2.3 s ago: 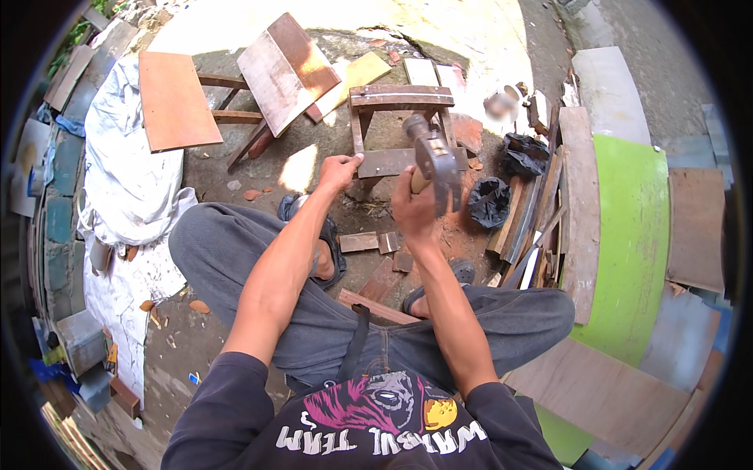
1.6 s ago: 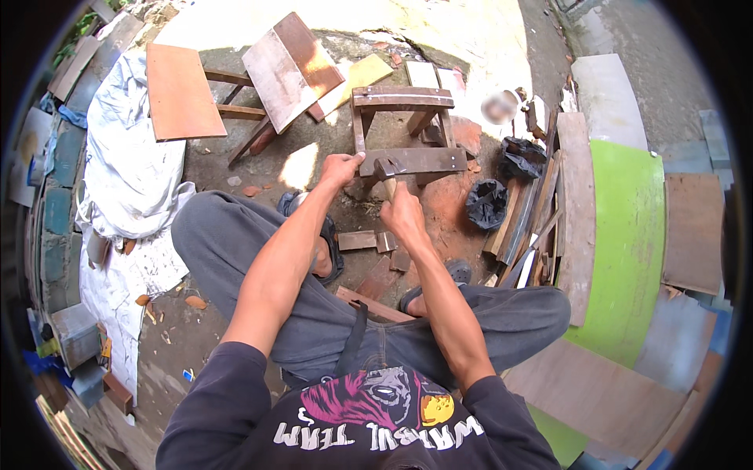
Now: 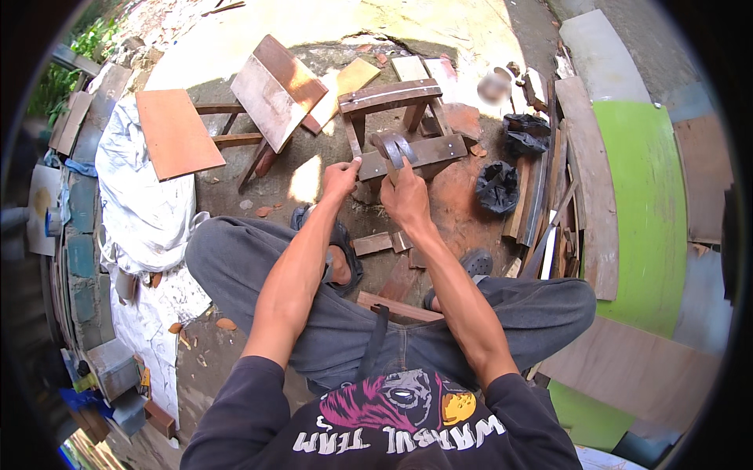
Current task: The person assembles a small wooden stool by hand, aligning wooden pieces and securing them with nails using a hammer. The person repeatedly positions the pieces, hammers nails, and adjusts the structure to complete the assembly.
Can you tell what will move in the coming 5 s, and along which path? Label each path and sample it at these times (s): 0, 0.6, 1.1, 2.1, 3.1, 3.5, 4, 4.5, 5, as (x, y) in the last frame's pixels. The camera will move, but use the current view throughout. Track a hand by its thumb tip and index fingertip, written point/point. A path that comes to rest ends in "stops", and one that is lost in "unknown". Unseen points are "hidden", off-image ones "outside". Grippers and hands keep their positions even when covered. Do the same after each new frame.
claw hammer with wooden handle: (395, 157) (427, 216) (455, 253) (464, 258) stops
left hand: (360, 158)/(357, 170) (363, 156)/(354, 163) (394, 160)/(375, 134) (432, 155)/(413, 136) stops
right hand: (388, 180)/(396, 170) (429, 230)/(434, 225) (443, 256)/(450, 254) (486, 195)/(484, 189) (492, 201)/(489, 195) (488, 205)/(485, 199) (506, 193)/(508, 191) (501, 192)/(499, 193) (498, 194)/(496, 195)

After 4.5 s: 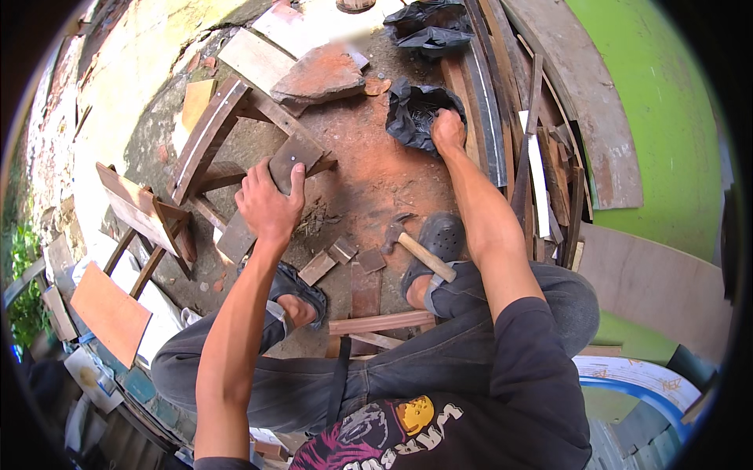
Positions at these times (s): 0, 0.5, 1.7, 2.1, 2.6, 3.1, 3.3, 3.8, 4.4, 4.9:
claw hammer with wooden handle: (415, 248) (415, 248) (415, 248) (415, 248) (414, 233) (414, 221) (410, 224) stops
small metal nail: hidden hidden (415, 118) (372, 184) (356, 239) (239, 225) (219, 226) (231, 212) (230, 211) (233, 196)
left hand: (299, 167)/(266, 159) (300, 166)/(267, 158) (300, 160)/(267, 149) (321, 190)/(314, 175) (351, 240)/(351, 240) (242, 222)/(246, 216) (222, 223)/(226, 218) (236, 211)/(236, 207) (236, 209)/(237, 204) (240, 200)/(237, 194)
right hand: (440, 116)/(439, 116) (437, 119)/(437, 120) (418, 122)/(413, 122) (372, 184)/(369, 187) (358, 244)/(359, 245) (415, 227)/(423, 210) (411, 232)/(420, 217) (407, 234)/(419, 218) stops

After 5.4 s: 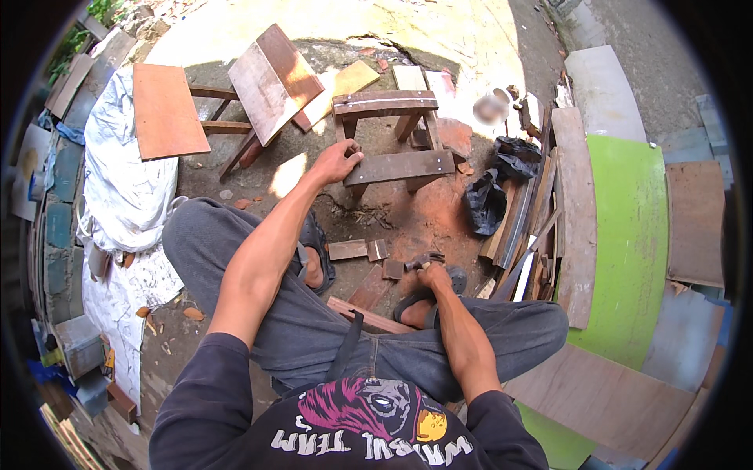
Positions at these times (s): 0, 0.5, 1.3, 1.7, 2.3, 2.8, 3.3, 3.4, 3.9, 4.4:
claw hammer with wooden handle: (427, 266) (427, 266) (427, 266) (426, 265) (433, 239) (408, 170) (400, 158) (397, 162) (399, 156) (406, 175)
small metal nail: (355, 152) (354, 154) (355, 153) (351, 156) (359, 160) (364, 162) (367, 162) (368, 162) (366, 162) (362, 162)
right hand: (418, 272)/(429, 269) (417, 271)/(429, 270) (417, 270)/(429, 270) (417, 273)/(427, 271) (428, 253)/(435, 247) (392, 186)/(410, 172) (380, 172)/(401, 153) (378, 178)/(398, 160) (385, 175)/(401, 159) (397, 191)/(412, 174)

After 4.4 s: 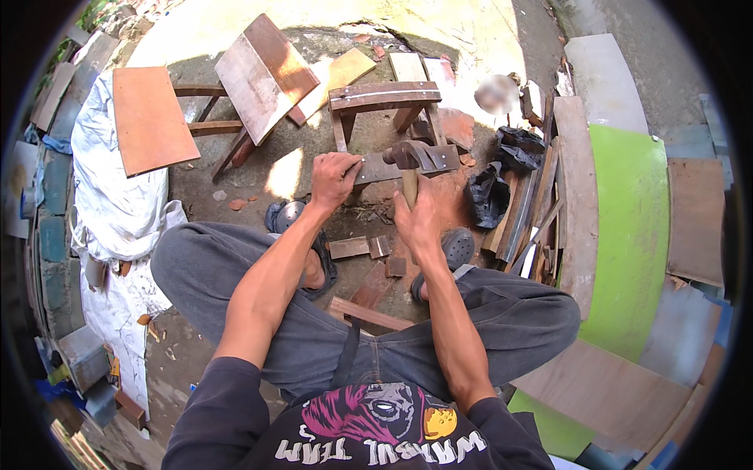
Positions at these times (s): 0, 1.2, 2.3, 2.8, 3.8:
claw hammer with wooden handle: (409, 174) (384, 166) (396, 158) (407, 154) (401, 166)
left hand: (360, 165)/(359, 160) (365, 167)/(361, 161) (365, 166)/(361, 163) (367, 168)/(359, 160) (377, 181)/(366, 156)
right hand: (400, 192)/(416, 173) (380, 191)/(395, 170) (379, 183)/(395, 162) (391, 176)/(407, 158) (391, 188)/(404, 170)

